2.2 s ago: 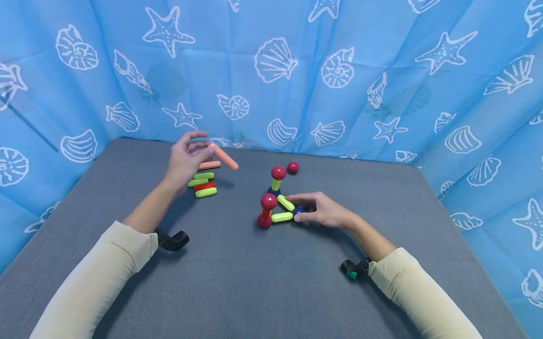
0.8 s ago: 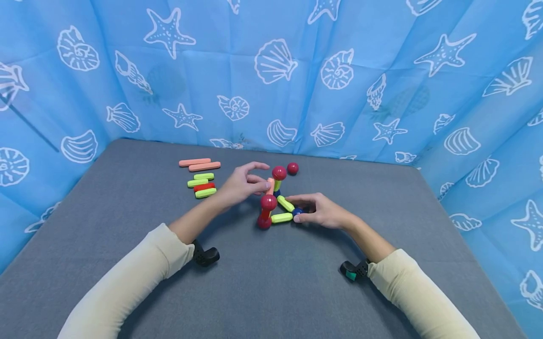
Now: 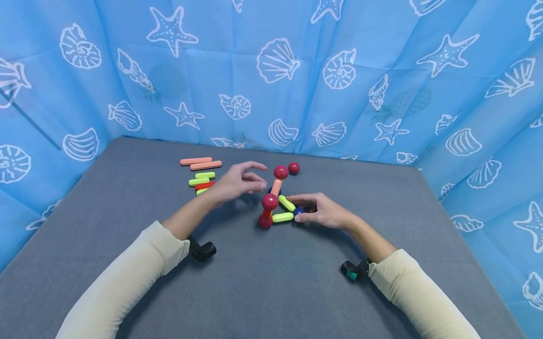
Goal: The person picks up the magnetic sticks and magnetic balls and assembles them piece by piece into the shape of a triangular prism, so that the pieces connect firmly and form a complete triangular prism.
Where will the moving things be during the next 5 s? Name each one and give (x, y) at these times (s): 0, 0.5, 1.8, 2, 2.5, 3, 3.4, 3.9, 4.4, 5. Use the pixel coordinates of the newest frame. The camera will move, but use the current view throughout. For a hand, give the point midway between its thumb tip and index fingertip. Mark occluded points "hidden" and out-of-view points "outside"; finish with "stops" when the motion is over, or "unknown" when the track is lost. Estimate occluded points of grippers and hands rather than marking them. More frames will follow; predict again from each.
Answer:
long orange magnetic stick: (276, 189) (276, 189) (276, 189) (276, 189) hidden hidden hidden hidden (273, 201) (277, 188)
short lime magnetic stick: (203, 192) (212, 190) (254, 182) (268, 184) (277, 185) (277, 184) (275, 185) (275, 186) (277, 183) (279, 175)
left hand: (270, 177) (218, 187) (253, 179) (267, 180) (276, 182) (277, 181) (276, 181) (269, 194) (272, 206) (264, 190)
right hand: (296, 209) (296, 209) (297, 209) (297, 209) (297, 208) (297, 208) (297, 209) (297, 209) (297, 211) (294, 220)

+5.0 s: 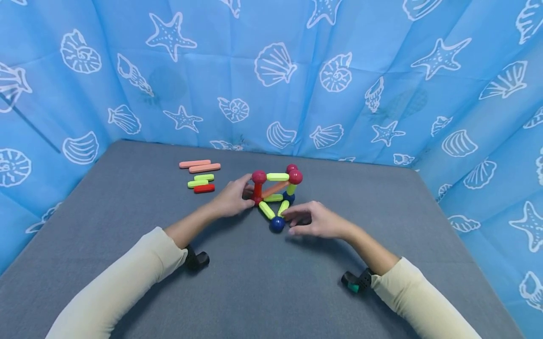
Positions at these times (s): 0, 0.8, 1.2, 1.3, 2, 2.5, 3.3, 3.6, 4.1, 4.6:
short red magnetic stick: (204, 188) (204, 188) (204, 188) (204, 188) (204, 188) (201, 190) (246, 206) (269, 210) (278, 212) (278, 214)
left hand: (263, 191) (264, 188) (263, 188) (260, 188) (210, 186) (206, 187) (251, 207) (274, 212) (286, 215) (266, 206)
right hand: (293, 221) (297, 197) stops

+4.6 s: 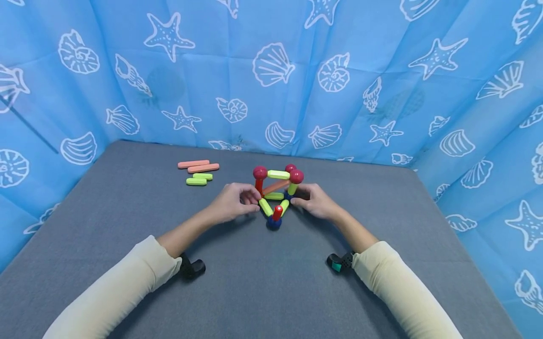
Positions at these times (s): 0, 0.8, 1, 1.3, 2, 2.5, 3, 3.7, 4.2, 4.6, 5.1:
red magnetic ball: (290, 169) (290, 169) (290, 169) (290, 169) (300, 165) (297, 168) (280, 201) stops
left hand: (264, 205) (264, 194) (264, 194) (264, 194) (264, 194) (264, 194) (264, 194) (264, 194) (264, 194) (261, 192) (212, 161)
right hand: (294, 196) (303, 180) (304, 167) (297, 168) (304, 163) (303, 168) (285, 202) (308, 169) (299, 190) (294, 196) (294, 197)

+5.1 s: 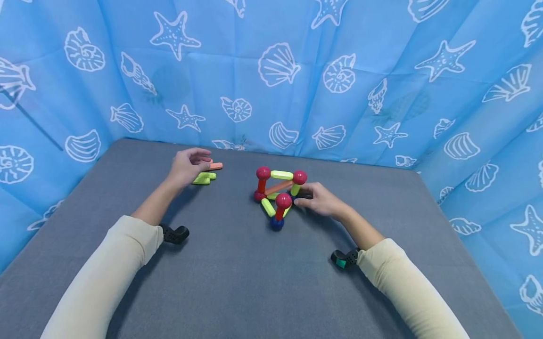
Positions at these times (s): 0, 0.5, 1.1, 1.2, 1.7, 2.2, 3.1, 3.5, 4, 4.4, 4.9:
long orange magnetic stick: (210, 167) (210, 167) (205, 161) (204, 155) (230, 178) (258, 197) (269, 199) stops
left hand: (215, 160) (198, 165) (195, 154) (194, 149) (221, 162) (252, 180) (267, 176) (269, 178) (260, 184) (216, 175) (202, 178)

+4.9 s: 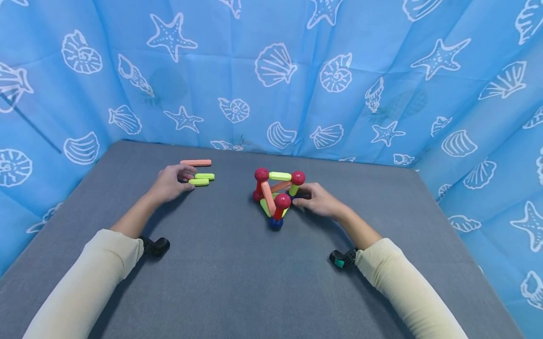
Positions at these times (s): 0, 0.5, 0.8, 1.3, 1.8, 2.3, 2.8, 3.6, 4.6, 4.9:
short lime magnetic stick: (280, 176) (280, 176) (280, 176) (280, 176) (280, 176) (280, 176) (280, 177) (289, 178) stops
short red magnetic stick: (278, 215) (278, 215) (278, 215) (278, 215) (278, 215) (278, 215) (278, 214) (264, 207) (262, 200) (262, 200)
red magnetic ball: (283, 202) (283, 202) (283, 202) (283, 202) (283, 202) (283, 202) (283, 202) (267, 194) (264, 187) (264, 186)
short lime magnetic stick: (199, 182) (210, 173) (236, 183) (262, 188) (270, 188) (272, 187) (272, 187) (272, 179) (276, 177) (276, 176)
left hand: (200, 179) (208, 166) (233, 172) (257, 174) (264, 173) (269, 178) (270, 201) (268, 197) (266, 194) (265, 193)
right hand: (295, 197) (296, 197) (295, 197) (295, 197) (295, 197) (295, 197) (296, 198) (303, 213) (289, 192) (288, 191)

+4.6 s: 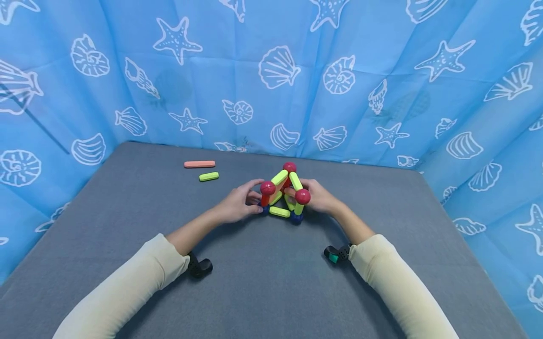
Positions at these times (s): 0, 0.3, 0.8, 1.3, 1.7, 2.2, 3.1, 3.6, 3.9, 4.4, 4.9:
long orange magnetic stick: (199, 164) (199, 164) (199, 164) (199, 164) (202, 163) (211, 167) (268, 208) (278, 209) (281, 208) stops
left hand: (269, 195) (268, 194) (211, 158) (192, 159) (194, 161) (202, 159) (258, 195) (270, 198) (275, 195) stops

